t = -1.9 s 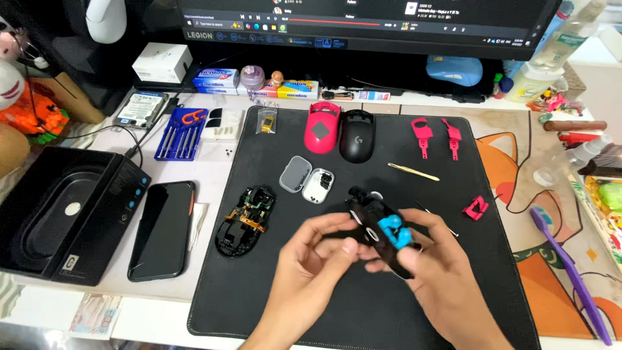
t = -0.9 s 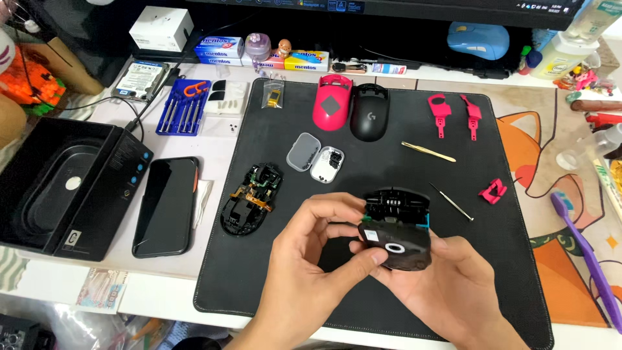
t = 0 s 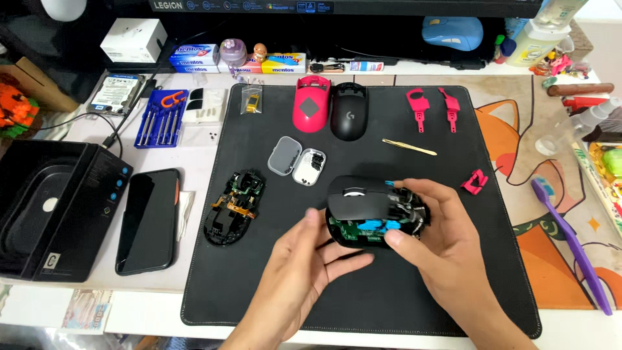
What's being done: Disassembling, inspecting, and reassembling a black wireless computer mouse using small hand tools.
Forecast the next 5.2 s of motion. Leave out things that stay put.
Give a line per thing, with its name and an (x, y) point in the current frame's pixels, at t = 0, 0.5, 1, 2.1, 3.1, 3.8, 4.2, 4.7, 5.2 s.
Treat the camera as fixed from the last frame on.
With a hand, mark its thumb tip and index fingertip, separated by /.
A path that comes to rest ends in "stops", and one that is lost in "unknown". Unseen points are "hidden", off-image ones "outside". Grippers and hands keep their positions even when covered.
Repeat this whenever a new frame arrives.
black mouse top frame with blue side buttons: (375, 204) (366, 211) (358, 223) (350, 233) (347, 276) (351, 282) (352, 286) (355, 288) (357, 312)
black mouse bottom shell: (374, 236) (365, 238) (357, 241) (352, 248) (347, 226) (346, 227) (341, 231) (350, 232) (352, 236)
green mouse circuit board: (358, 230) (346, 232) hidden hidden (338, 225) (335, 228) (334, 231) (341, 231) (345, 234)
left hand: (315, 211)/(358, 208) (337, 232)/(341, 195) (352, 263)/(337, 206) (353, 262)/(356, 210) (337, 283)/(358, 265) (341, 302)/(362, 293) (347, 337)/(357, 298) (354, 341)/(368, 299) (362, 346)/(369, 317)
right hand: (392, 236)/(406, 186) (372, 246)/(394, 178) (369, 251)/(372, 199) (385, 260)/(382, 253) (378, 248)/(380, 247) (374, 249)/(383, 255) (387, 237)/(385, 247) (447, 207)/(446, 200) (387, 255)/(370, 230)

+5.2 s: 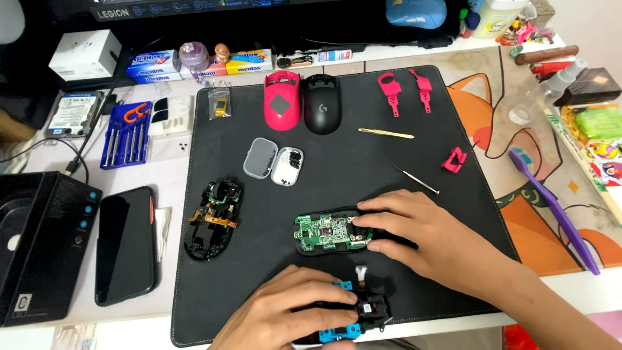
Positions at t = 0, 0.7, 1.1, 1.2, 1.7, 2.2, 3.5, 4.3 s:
black mouse top frame with blue side buttons: (348, 311) (358, 166) stops
black mouse bottom shell: (336, 233) (355, 239) (356, 231) (350, 227) (308, 226) (307, 234) (309, 235) (307, 249)
green mouse circuit board: (328, 232) (347, 238) (352, 229) (345, 224) (306, 218) (305, 226) (307, 227) (303, 238)
small silver screwdriver: (417, 180) (417, 180) (417, 180) (417, 180) (411, 181) (447, 184) (333, 210) (328, 215)
left hand: (355, 348)/(359, 316) (364, 188)/(364, 181) (297, 207)/(285, 180) (277, 244)/(274, 210) (273, 225)/(307, 193) (280, 225)/(322, 210) (304, 234)/(322, 220) (305, 241)/(324, 224)
right hand: (374, 248)/(353, 224) (387, 262)/(375, 232) (391, 241)/(386, 236) (385, 238)/(384, 240) (414, 205)/(417, 194) (463, 196)/(460, 188) (325, 208)/(319, 208) (327, 212)/(316, 213)

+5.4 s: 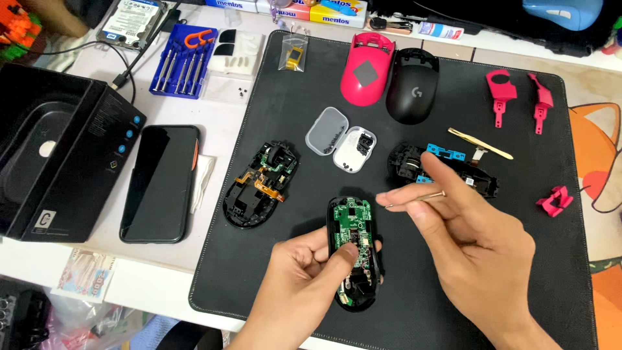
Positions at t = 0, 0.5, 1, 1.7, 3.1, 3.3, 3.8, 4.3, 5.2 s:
black mouse bottom shell: (353, 254) (347, 246) (344, 247) (360, 262) (361, 267) (362, 268) (359, 265) (358, 272) (345, 245)
green mouse circuit board: (353, 241) (348, 234) (343, 236) (361, 249) (362, 253) (364, 254) (361, 251) (361, 255) (342, 234)
small silver screwdriver: (416, 199) (421, 198) (439, 200) (409, 216) (391, 203) (395, 209) (428, 192) (405, 232) (465, 185)
left hand: (357, 245)/(379, 238) (349, 236)/(364, 229) (347, 237)/(352, 209) (366, 257)/(370, 207) (368, 256)/(379, 218) (369, 259)/(379, 210) (365, 254)/(377, 215) (364, 270)/(362, 208) (343, 236)/(362, 233)
right hand: (417, 207)/(425, 153) (415, 197)/(417, 194) (437, 194)/(442, 190) (401, 213)/(398, 210) (390, 212)/(400, 180) (395, 207)/(405, 192) (429, 196)/(430, 165) (375, 227)/(375, 225) (451, 192)/(433, 159)

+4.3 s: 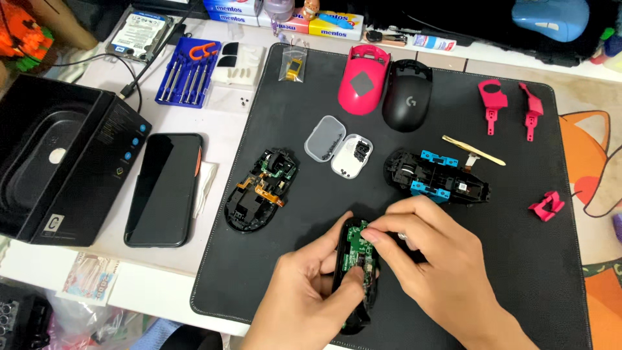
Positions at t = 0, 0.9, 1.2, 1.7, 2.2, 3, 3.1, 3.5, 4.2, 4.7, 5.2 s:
black mouse bottom shell: (356, 275) (342, 249) (340, 234) (342, 230) (342, 230) (340, 230) (340, 230) (342, 229) (346, 236) (343, 235) (341, 232)
green mouse circuit board: (359, 259) (340, 238) (337, 224) (339, 219) (340, 220) (338, 220) (337, 219) (338, 219) (345, 223) (340, 224) (338, 222)
small silver screwdriver: (400, 235) (456, 190) (495, 268) (385, 249) (383, 247) (354, 237) (355, 231) (413, 193) (388, 212) (413, 182) hidden
left hand: (362, 273)/(359, 213) (341, 239)/(359, 236) (335, 235)/(355, 212) (342, 239)/(366, 218) (343, 242)/(366, 219) (346, 243)/(361, 239) (344, 239)/(363, 227) (344, 239)/(360, 236) (342, 253)/(332, 270) (343, 240)/(361, 208) (333, 236)/(354, 206)
right hand: (371, 230)/(371, 228) (444, 196)/(426, 165) (463, 262)/(430, 223) (381, 243)/(373, 235) (379, 244)/(367, 233) (354, 233)/(357, 214) (361, 224)/(360, 205) (412, 214)/(383, 202) (358, 250)/(356, 247) (387, 221)/(385, 206) (407, 188)/(389, 171)

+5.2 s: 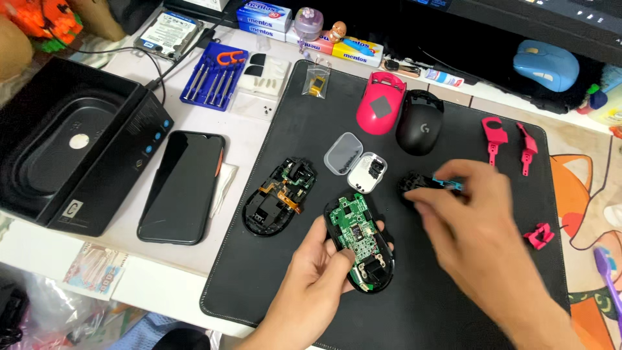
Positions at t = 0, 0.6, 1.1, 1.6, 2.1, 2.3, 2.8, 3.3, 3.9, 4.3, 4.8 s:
black mouse top frame with blue side buttons: (437, 186) (461, 195) stops
black mouse bottom shell: (359, 243) (368, 247) (370, 249) (383, 271) (381, 268) (380, 265) (372, 269) (345, 255) (333, 245) stops
green mouse circuit board: (356, 233) (365, 237) (367, 240) (383, 261) (383, 265) (380, 275) (403, 295) (382, 272) (373, 255) (368, 257) (367, 257)
left hand: (352, 246)/(371, 220) (358, 257)/(374, 218) (349, 247)/(376, 220) (364, 256)/(394, 250) (368, 254)/(392, 240) (367, 251)/(391, 232) (385, 284)/(390, 250) (373, 286)/(369, 226) (360, 267)/(359, 227) (358, 263)/(356, 231) (364, 261)/(352, 221)
right hand: (424, 207)/(409, 190) (462, 227)/(473, 176) (481, 266)/(454, 242) (438, 244)/(418, 225) (411, 243)/(404, 235) (417, 260)/(416, 257) (428, 259)/(417, 258) (416, 202)/(409, 192) (368, 158)/(363, 171) (429, 225)/(413, 241) (421, 229)/(405, 234)

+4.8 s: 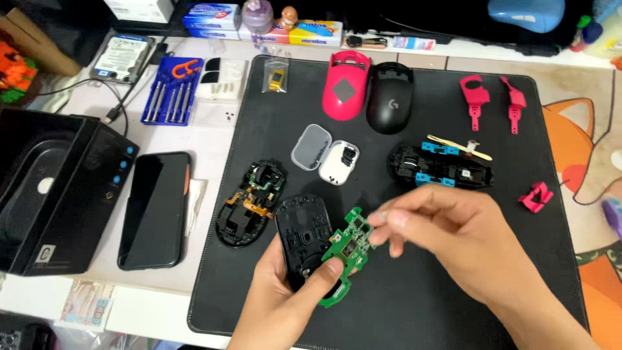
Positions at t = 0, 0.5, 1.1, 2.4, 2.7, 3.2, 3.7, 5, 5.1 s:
black mouse bottom shell: (306, 243) (301, 250) (309, 270) (306, 258) stops
green mouse circuit board: (347, 251) (339, 256) (334, 260) stops
purple toothbrush: (613, 216) (613, 216) (613, 216) outside outside outside outside outside outside
small clear sensor lens: (378, 218) (394, 224) (484, 307) outside outside hidden hidden outside outside
left hand: (339, 257)/(329, 216) (352, 291)/(279, 199) (386, 325)/(361, 253) outside/(500, 338) outside (441, 296)/(443, 262) (435, 271)/(423, 243) outside/(378, 326) outside/(367, 316)
right hand: (391, 216)/(378, 223) (401, 218)/(393, 231) (506, 305)/(480, 308) outside (614, 349)/(595, 339) outside outside (498, 303)/(494, 294) (439, 330)/(430, 325)

